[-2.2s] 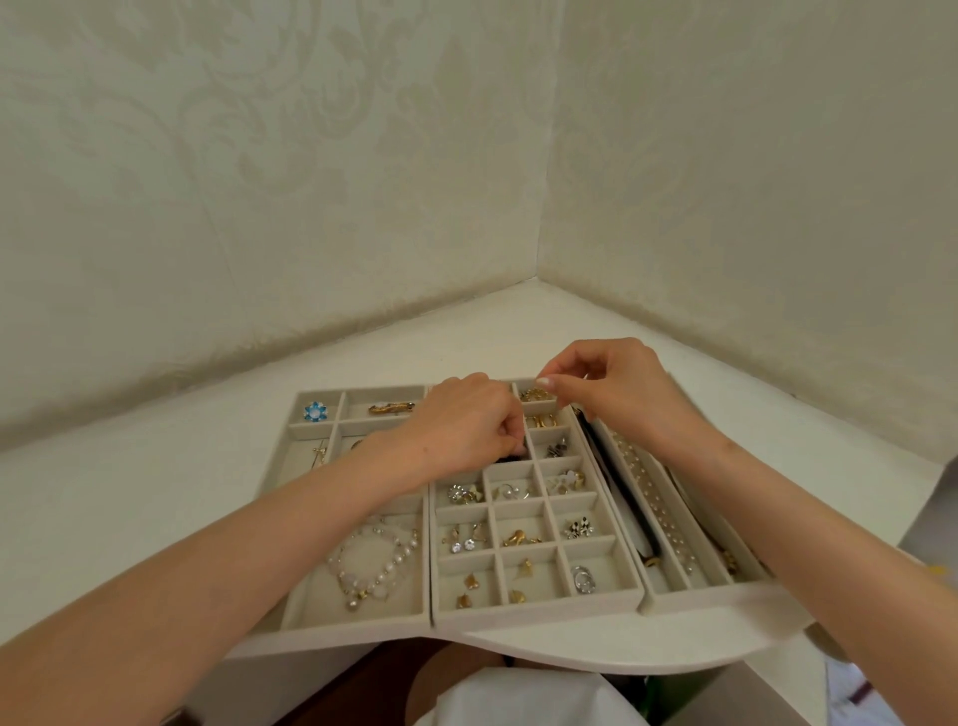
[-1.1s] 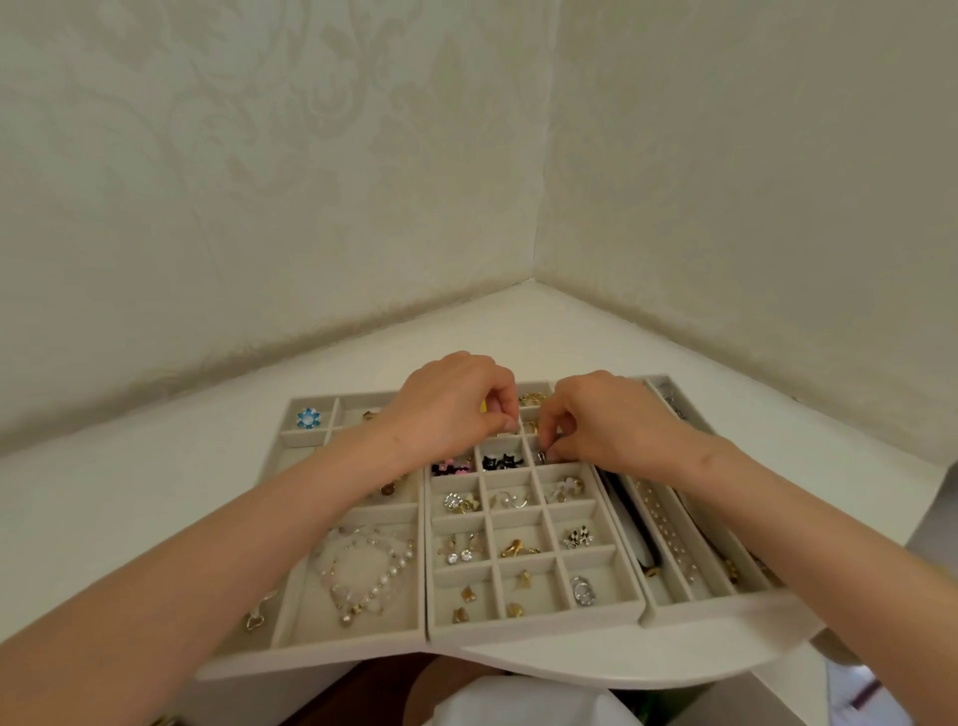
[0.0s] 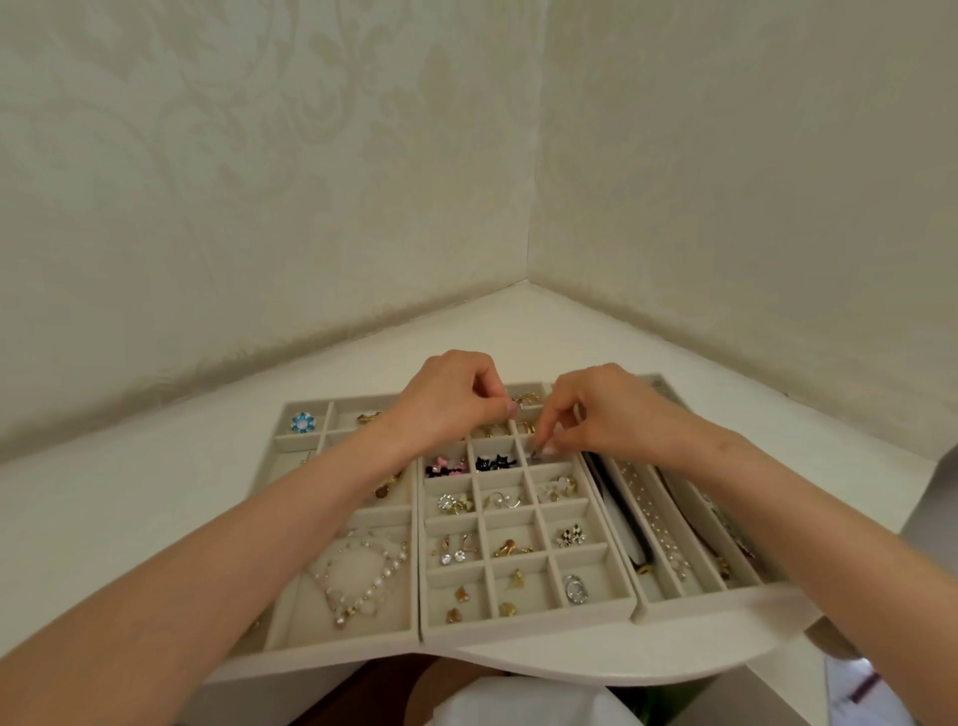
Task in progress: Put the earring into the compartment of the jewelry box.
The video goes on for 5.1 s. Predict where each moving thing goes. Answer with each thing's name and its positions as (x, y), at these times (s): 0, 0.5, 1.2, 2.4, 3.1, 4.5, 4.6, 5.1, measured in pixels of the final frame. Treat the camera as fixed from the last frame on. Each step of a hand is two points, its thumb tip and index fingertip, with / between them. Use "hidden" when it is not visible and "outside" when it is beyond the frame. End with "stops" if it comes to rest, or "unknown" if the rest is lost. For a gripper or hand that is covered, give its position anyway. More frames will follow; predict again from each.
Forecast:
dark silver earring: (515, 407) (507, 402) (540, 400) (543, 411) (556, 433) hidden hidden hidden
dark silver earring: (536, 455) (539, 457) (570, 414) (564, 419) (589, 417) (601, 408) stops
left hand: (522, 407)/(507, 407) (510, 404)/(520, 371) (548, 394)/(544, 394) (552, 406)/(528, 406) (568, 432)/(544, 405) (564, 435)/(554, 425) (557, 433)/(553, 429) (550, 437)/(554, 440)
right hand: (537, 450)/(527, 445) (535, 452)/(533, 455) (576, 411)/(561, 408) (555, 403)/(564, 413) (586, 395)/(594, 401) (596, 386)/(604, 392) stops

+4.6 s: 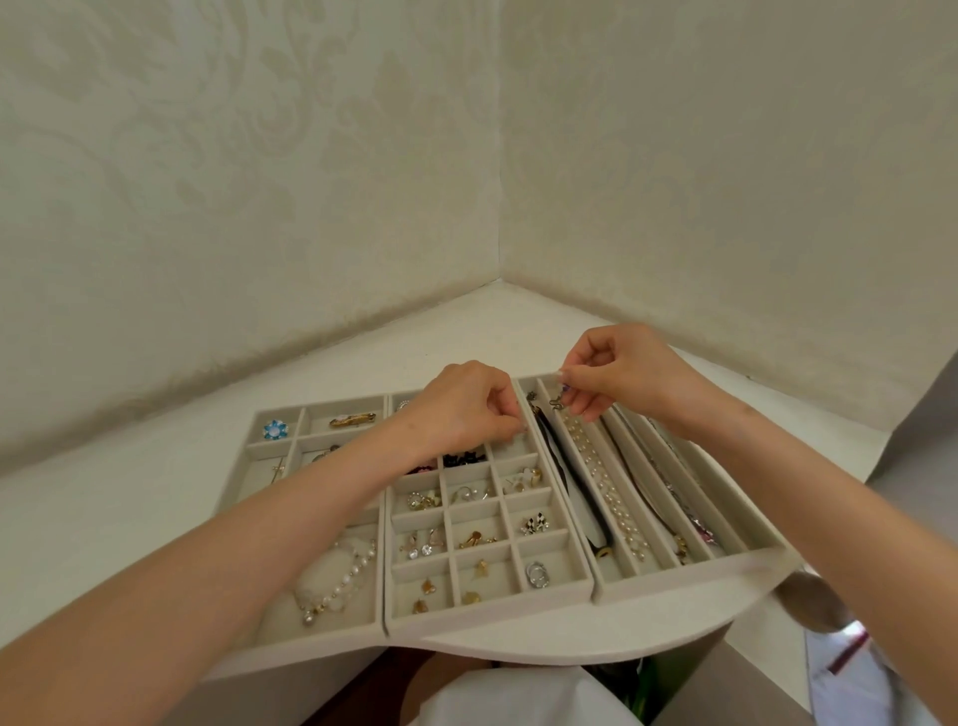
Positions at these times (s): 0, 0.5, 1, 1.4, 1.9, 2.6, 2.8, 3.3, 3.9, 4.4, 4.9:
dark silver earring: (558, 400) (554, 401) (550, 402) (547, 402) (537, 400) (513, 432) (513, 443) (513, 447) (514, 450) (508, 448) (501, 446)
left hand: (522, 426)/(518, 423) (517, 431)/(520, 434) (531, 433)/(513, 432) (527, 416)/(510, 419) (521, 432)/(518, 429) (519, 434)/(508, 420) (501, 436)/(511, 413) (508, 446)/(515, 419) (482, 422)/(501, 408) (511, 445)/(511, 439) (518, 459)/(510, 458)
right hand: (557, 378)/(564, 385) (555, 379)/(561, 384) (552, 379)/(558, 387) (549, 379)/(556, 386) (536, 382)/(544, 390) (508, 422)/(511, 430) (511, 436)/(513, 443) (514, 444)/(511, 446) (514, 440)/(510, 446) (516, 437)/(514, 438) (512, 468)/(520, 462)

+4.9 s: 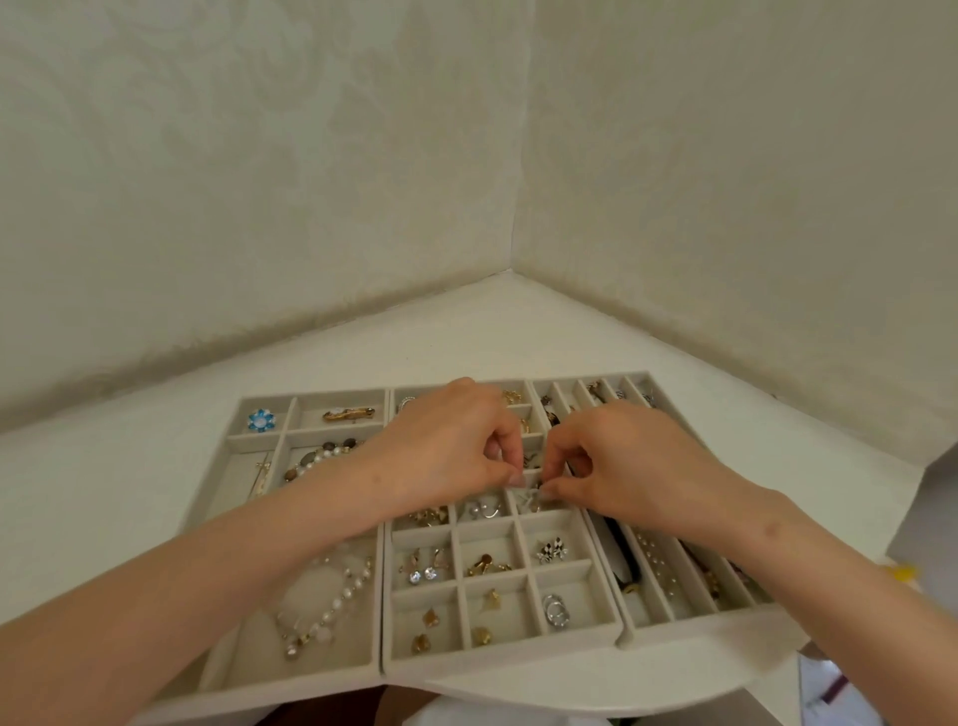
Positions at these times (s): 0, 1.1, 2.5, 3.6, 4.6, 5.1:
gold rhinestone cluster earring: (437, 518) (437, 518) (437, 518) (437, 518) (423, 515) (431, 484)
left hand: (535, 474)/(526, 472) (520, 467)/(549, 486) (478, 458)/(504, 480) (417, 454)/(445, 497) (385, 469)/(423, 509) (423, 481)/(427, 478)
right hand: (528, 483)/(536, 476) (560, 468)/(527, 484) (528, 482)/(521, 480) (477, 477)/(443, 491) (396, 488)/(422, 485) (425, 471)/(426, 478)

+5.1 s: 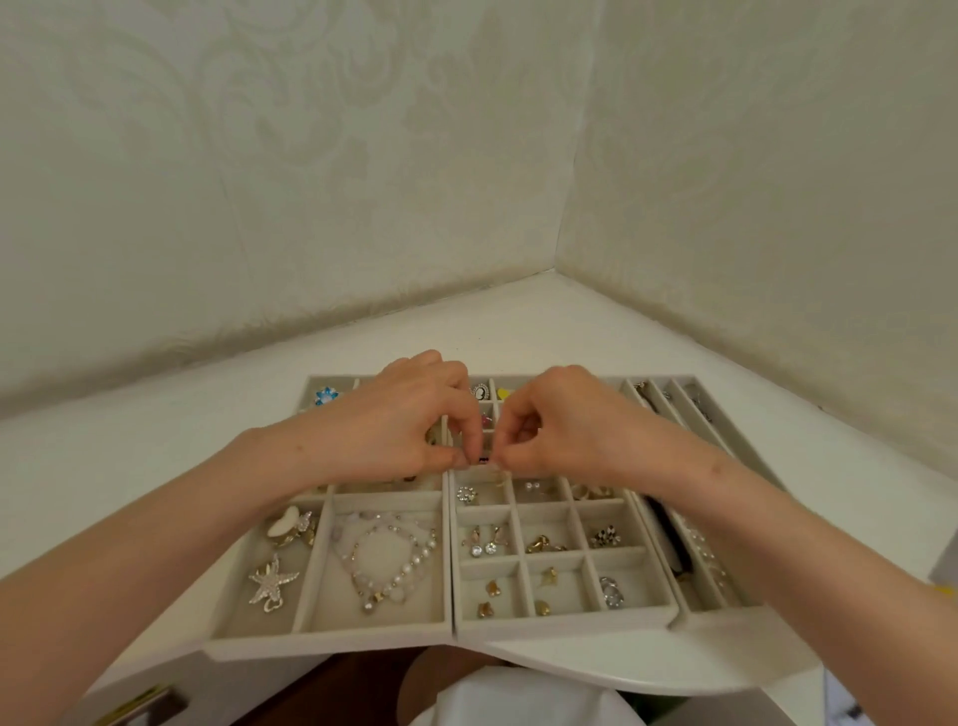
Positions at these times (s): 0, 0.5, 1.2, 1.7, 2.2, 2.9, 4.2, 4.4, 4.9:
gold rhinestone cluster earring: (493, 466) (550, 460) (540, 468) (536, 474) (534, 477) (533, 480) (498, 429) (494, 434) (497, 443)
left hand: (484, 463)/(488, 461) (501, 492)/(491, 490) (507, 482)/(488, 473) (483, 456)/(493, 469) (505, 487)/(498, 481) (441, 461)/(480, 495) (499, 451)/(494, 410) (498, 450)/(494, 404) (497, 458)/(495, 414)
right hand: (489, 453)/(489, 460) (541, 447)/(548, 449) (527, 455)/(538, 457) (524, 458)/(532, 462) (523, 460)/(531, 463) (522, 466)/(527, 467) (501, 414)/(495, 406) (491, 428)/(492, 421) (493, 442)/(501, 435)

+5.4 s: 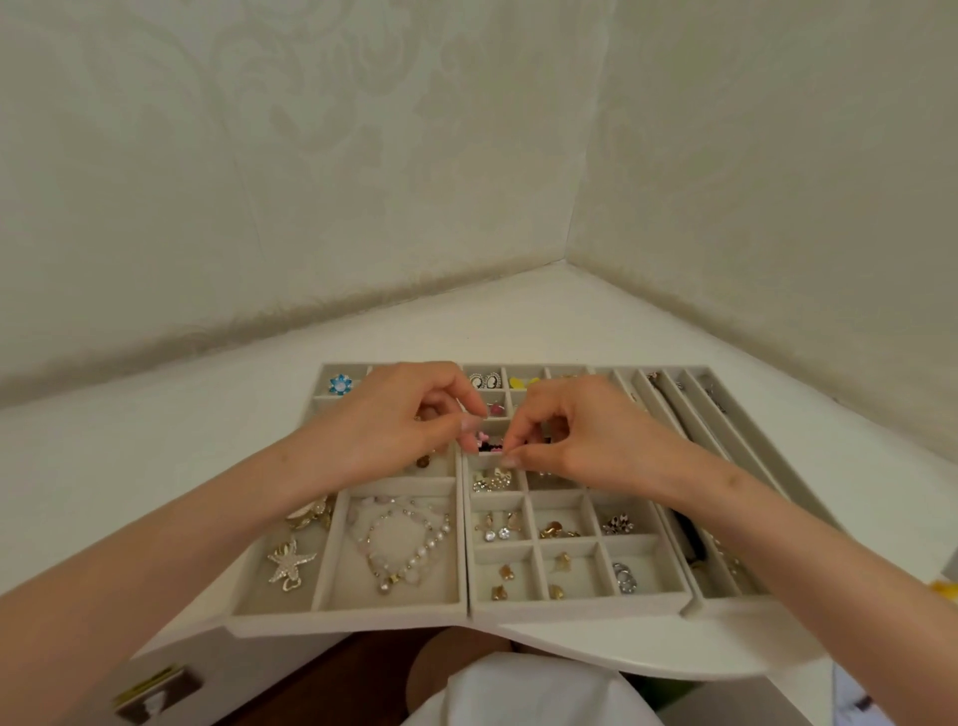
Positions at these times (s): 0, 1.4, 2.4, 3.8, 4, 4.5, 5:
left hand: (484, 419)/(494, 415) (480, 425)/(490, 423) (486, 428)/(497, 426) (478, 406)/(486, 401) (481, 406)/(489, 404) (475, 403)/(485, 401) (481, 400)/(492, 400)
right hand: (494, 459)/(497, 459) (493, 461)/(494, 464) (517, 453)/(476, 463) (506, 443)/(504, 449) (487, 470)/(485, 467) (491, 456)/(493, 462) (488, 457)/(489, 456)

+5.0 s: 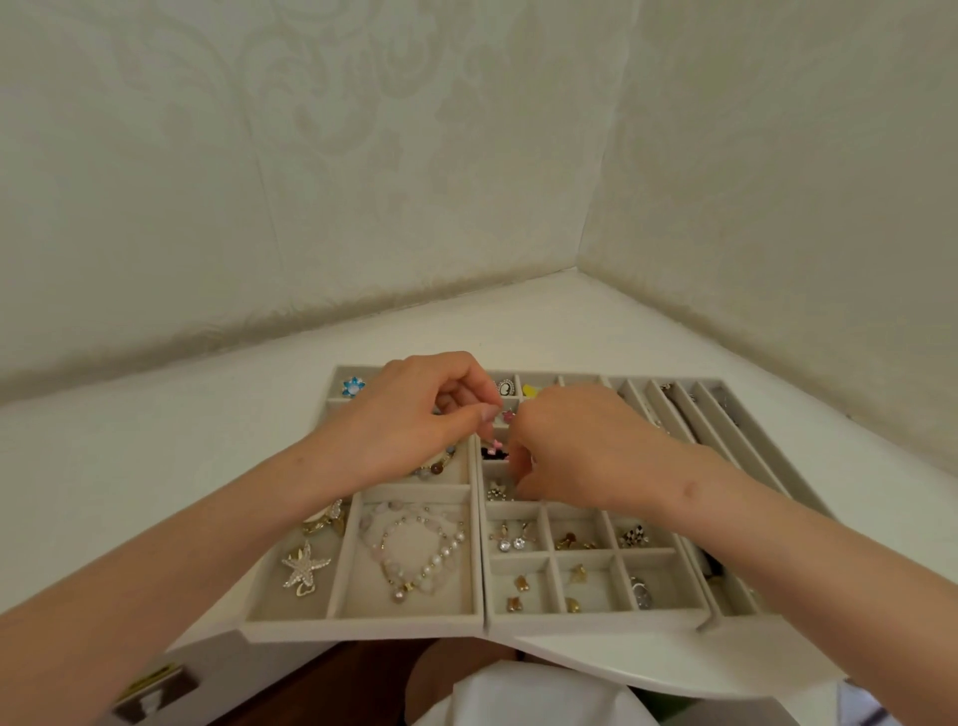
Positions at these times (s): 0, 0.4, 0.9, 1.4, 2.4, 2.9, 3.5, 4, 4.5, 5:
gold rhinestone cluster earring: (510, 494) (508, 494) (515, 431) (522, 430) (521, 417) (528, 411) (539, 417) (542, 412) (521, 423) (512, 468)
left hand: (499, 407)/(510, 409) (496, 404)/(507, 405) (519, 452)/(518, 424) (523, 446)/(521, 428) (520, 435)/(515, 405) (521, 411)/(523, 398) (522, 415)/(528, 394) (541, 420)/(541, 391) (524, 423)/(523, 399) (520, 454)/(519, 441)
right hand: (503, 466)/(503, 464) (504, 470)/(513, 476) (520, 436)/(530, 422) (534, 431)/(527, 400) (528, 422)/(522, 407) (531, 418)/(529, 397) (551, 416)/(546, 392) (548, 408)/(553, 386) (519, 416)/(532, 411) (517, 458)/(523, 458)

